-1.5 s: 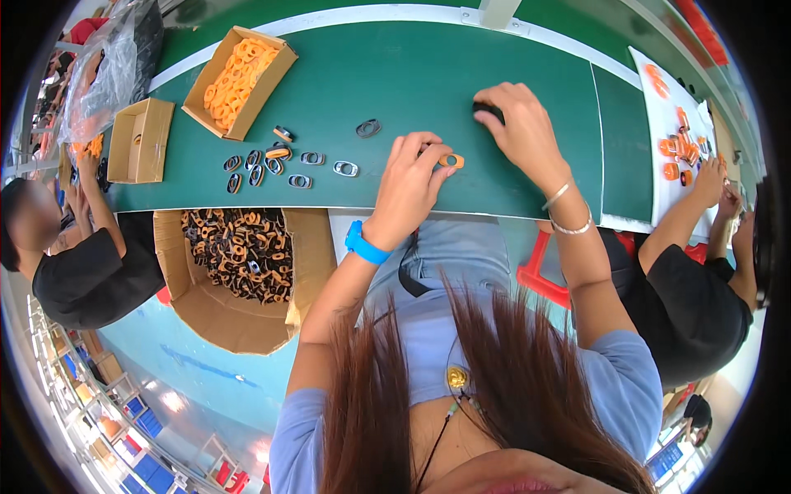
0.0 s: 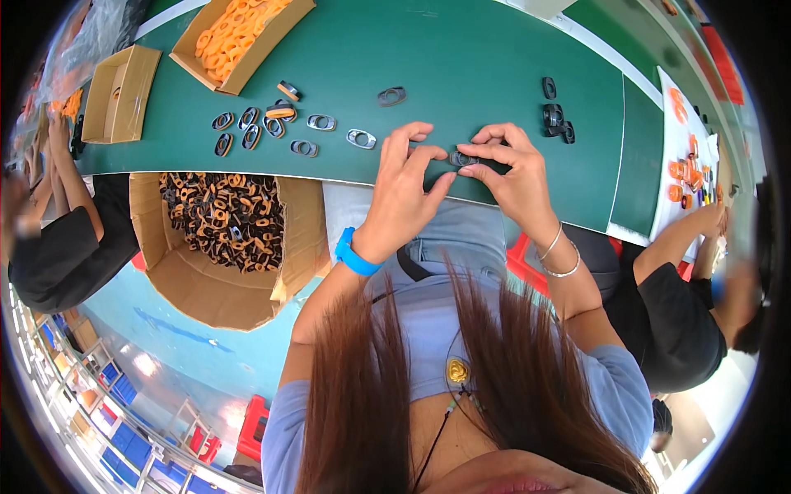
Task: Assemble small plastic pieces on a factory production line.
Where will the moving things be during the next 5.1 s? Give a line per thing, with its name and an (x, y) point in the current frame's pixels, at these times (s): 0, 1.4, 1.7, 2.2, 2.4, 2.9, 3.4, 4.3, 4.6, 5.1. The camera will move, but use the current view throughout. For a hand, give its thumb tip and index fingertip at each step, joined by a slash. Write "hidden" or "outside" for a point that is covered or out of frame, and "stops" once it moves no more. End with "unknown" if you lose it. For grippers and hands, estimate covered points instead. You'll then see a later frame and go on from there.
orange oval plastic piece: hidden (322, 96) (318, 73) stops
black oval plastic shell: (549, 88) (539, 82) (539, 75) (494, 136) (495, 130) (496, 129) (496, 136) (497, 134) (490, 143) (489, 139)
left hand: (446, 177)/(441, 157) (299, 108)/(303, 92) (295, 88)/(293, 76) (239, 53)/(239, 50) (224, 46)/(221, 35) (447, 140)/(450, 123) (442, 153)/(449, 133) (446, 141)/(447, 127) (446, 154)/(448, 135) (437, 160)/(435, 141)
right hand: (467, 172)/(460, 145) (544, 85)/(542, 71) (534, 80)/(541, 68) (493, 141)/(494, 125) (502, 136)/(498, 124) (505, 135)/(507, 117) (500, 142)/(498, 131) (500, 143)/(501, 124) (496, 145)/(493, 133) (487, 148)/(489, 126)

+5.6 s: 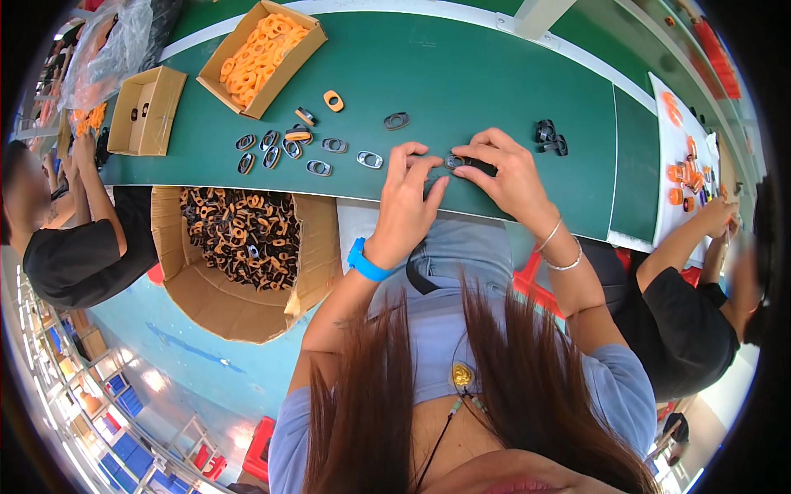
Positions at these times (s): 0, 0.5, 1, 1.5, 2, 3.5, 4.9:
black oval plastic shell: (456, 161) (456, 162) (356, 134) (349, 126) stops
black oval plastic shell: hidden hidden hidden (536, 120) (504, 151) (464, 169) (452, 185)
left hand: (444, 181)/(439, 163) (446, 181)/(438, 161) (358, 142)/(361, 132) (277, 65)/(274, 55) (263, 55)/(252, 51) (451, 184)/(452, 148) (449, 190)/(449, 180)
right hand: (460, 173)/(458, 153) (460, 174)/(459, 152) (504, 145)/(506, 133) (535, 127)/(537, 111) (505, 158)/(506, 140) (469, 182)/(466, 160) (463, 187)/(463, 178)

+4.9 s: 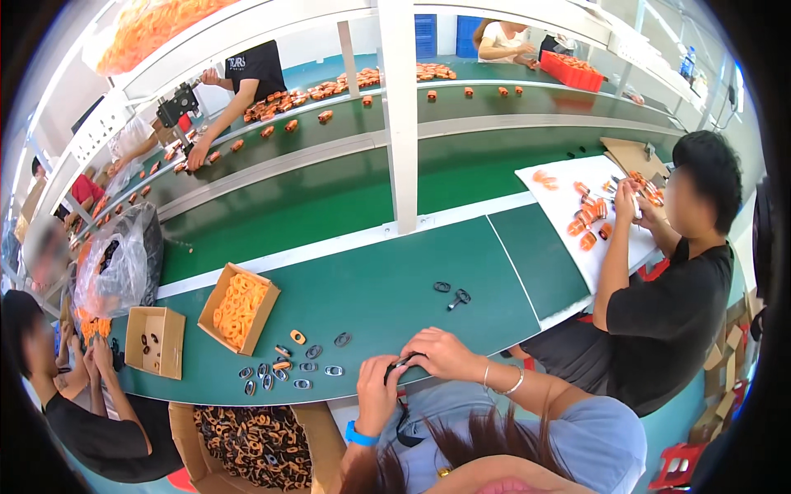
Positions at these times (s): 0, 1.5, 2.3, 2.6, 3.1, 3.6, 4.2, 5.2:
black oval plastic shell: (398, 364) (395, 361) (396, 359) (392, 355) (360, 346) stops
black oval plastic shell: (452, 304) (452, 304) (452, 304) (452, 304) (452, 304) (452, 304) (450, 304) (440, 335)
left hand: (399, 368)/(394, 361) (392, 367)/(387, 359) (389, 368)/(384, 359) (389, 361)/(385, 355) (368, 358)/(361, 349) (262, 291)/(259, 286) (229, 291)/(227, 282) (402, 354)/(401, 346)
right hand: (408, 362)/(405, 356) (669, 283)/(717, 179) unknown

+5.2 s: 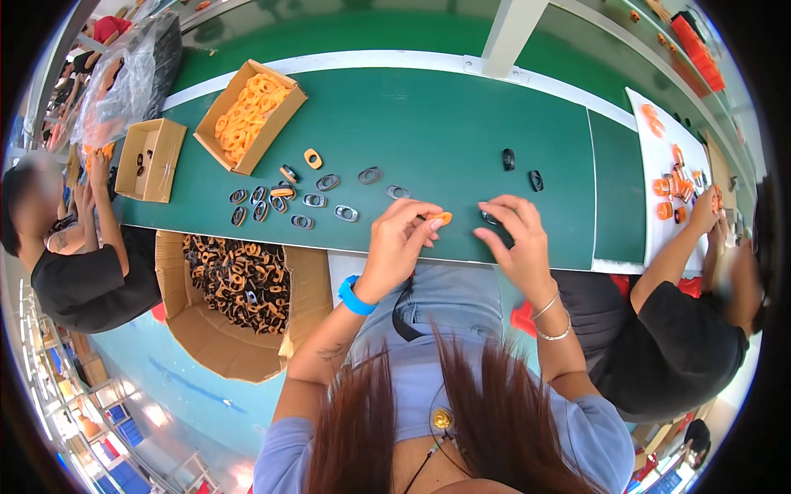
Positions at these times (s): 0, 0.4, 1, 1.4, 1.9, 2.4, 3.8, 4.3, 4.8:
orange oval plastic piece: (441, 217) (462, 216) (464, 202) (464, 202) (466, 203) (468, 204) (436, 226) (429, 234) (333, 206)
black oval plastic shell: (491, 219) (488, 214) (485, 208) (488, 213) (462, 204) (465, 201) (437, 232) (427, 226) (332, 206)
left hand: (436, 221)/(438, 211) (423, 222)/(426, 212) (427, 242)/(428, 226) (446, 225)/(443, 201) (452, 228)/(450, 203) (452, 225)/(447, 204) (430, 232)/(430, 219) (413, 229)/(425, 217) (315, 219)/(313, 211)
right hand: (482, 227)/(484, 207) (465, 226)/(465, 209) (487, 222)/(499, 197) (492, 224)/(494, 206) (469, 214)/(467, 196) (469, 215)/(468, 195) (447, 237)/(451, 220) (434, 241)/(428, 220) (429, 216)/(419, 198)

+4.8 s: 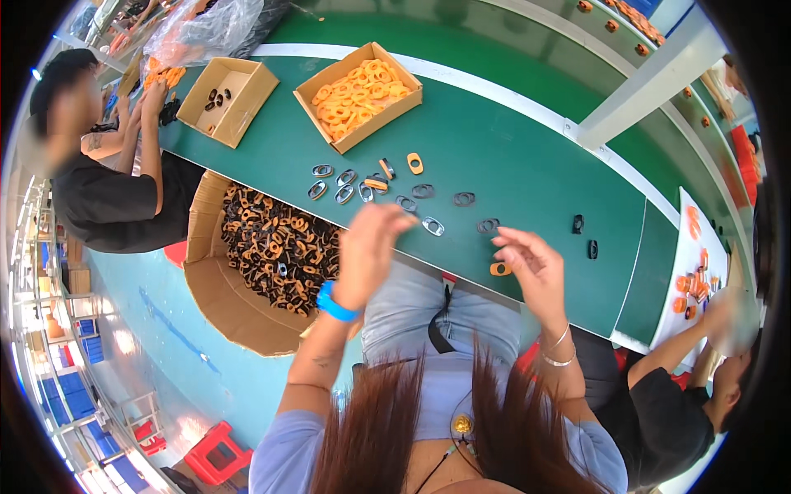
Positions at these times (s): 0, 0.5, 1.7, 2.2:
orange oval plastic piece: (421, 215) (349, 170) (343, 170) (343, 170)
black oval plastic shell: (420, 214) (345, 176) stops
black oval plastic shell: (577, 224) (577, 224) (510, 263) (500, 261)
left hand: (399, 221)/(401, 212) (354, 180)/(351, 163) (483, 275)/(483, 255) (488, 272)/(486, 252)
right hand: (504, 252)/(499, 233) (513, 275)/(516, 254) (507, 274)/(511, 254) (500, 271)/(501, 254)

